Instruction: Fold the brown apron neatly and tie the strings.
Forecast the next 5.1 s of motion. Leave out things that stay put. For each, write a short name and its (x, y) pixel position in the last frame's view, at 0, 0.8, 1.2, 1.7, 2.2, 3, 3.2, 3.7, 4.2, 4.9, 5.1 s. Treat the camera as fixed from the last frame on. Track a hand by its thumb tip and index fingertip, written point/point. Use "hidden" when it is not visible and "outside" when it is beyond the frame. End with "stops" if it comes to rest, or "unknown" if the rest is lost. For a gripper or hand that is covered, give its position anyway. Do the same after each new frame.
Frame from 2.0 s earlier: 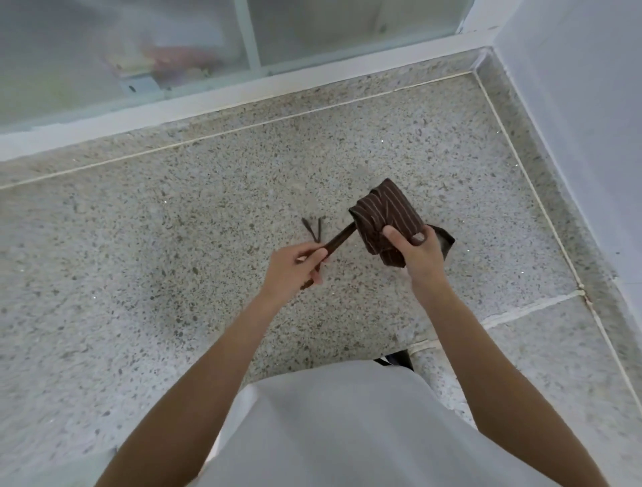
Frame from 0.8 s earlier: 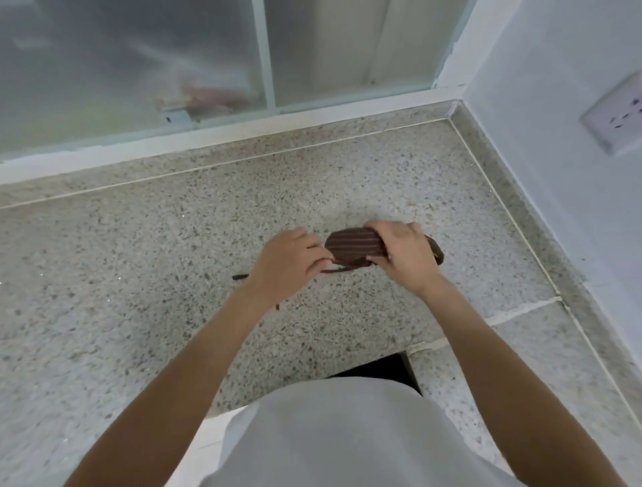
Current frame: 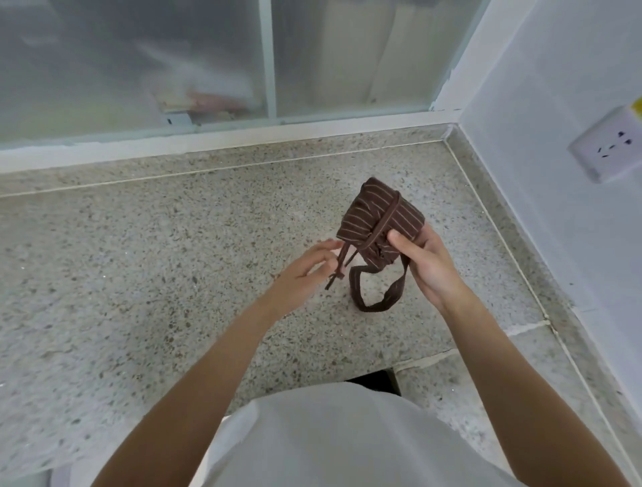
brown striped apron: (380, 223) (359, 253) (338, 245) (348, 238) (361, 239) (348, 259) (350, 260) (349, 262) (344, 260) (342, 257) (342, 254)
left hand: (337, 258)/(349, 267) (345, 243)/(344, 241) (325, 254)/(323, 249) (338, 251)/(338, 245) (337, 276)/(328, 269) (332, 217)/(333, 217) (319, 243)/(329, 238) (332, 251)/(336, 243) (325, 251)/(323, 250) (311, 250)/(310, 250) (312, 259)/(312, 245)
right hand: (390, 230)/(385, 213) (357, 257)/(365, 245) (337, 249)/(341, 251) (350, 241)/(360, 223) (350, 257)/(343, 252) (328, 239)/(334, 249) (332, 245)/(328, 246) (340, 239)/(339, 241) (340, 249)/(335, 248) (348, 254)/(345, 247) (361, 256)/(362, 237)

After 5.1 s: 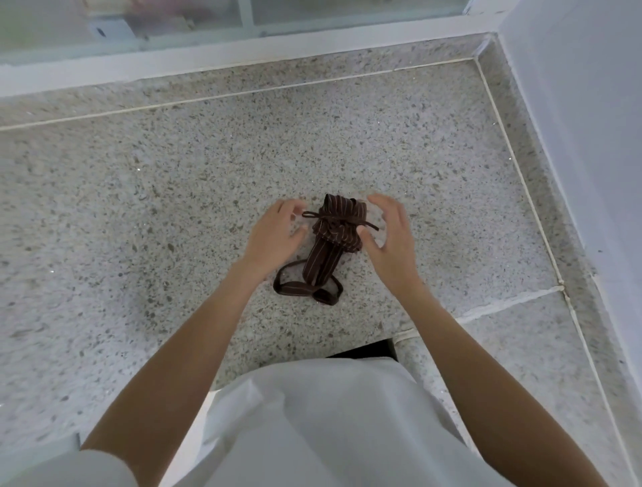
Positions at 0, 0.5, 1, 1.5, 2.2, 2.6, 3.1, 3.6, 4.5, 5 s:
brown striped apron: (340, 222) (342, 225) (424, 369) outside outside outside outside outside outside outside
left hand: (305, 225)/(305, 207) (300, 281)/(305, 268) (453, 346)/(488, 348) outside unknown
right hand: (363, 225)/(365, 201) (339, 309)/(344, 301) (523, 390)/(515, 380) outside unknown

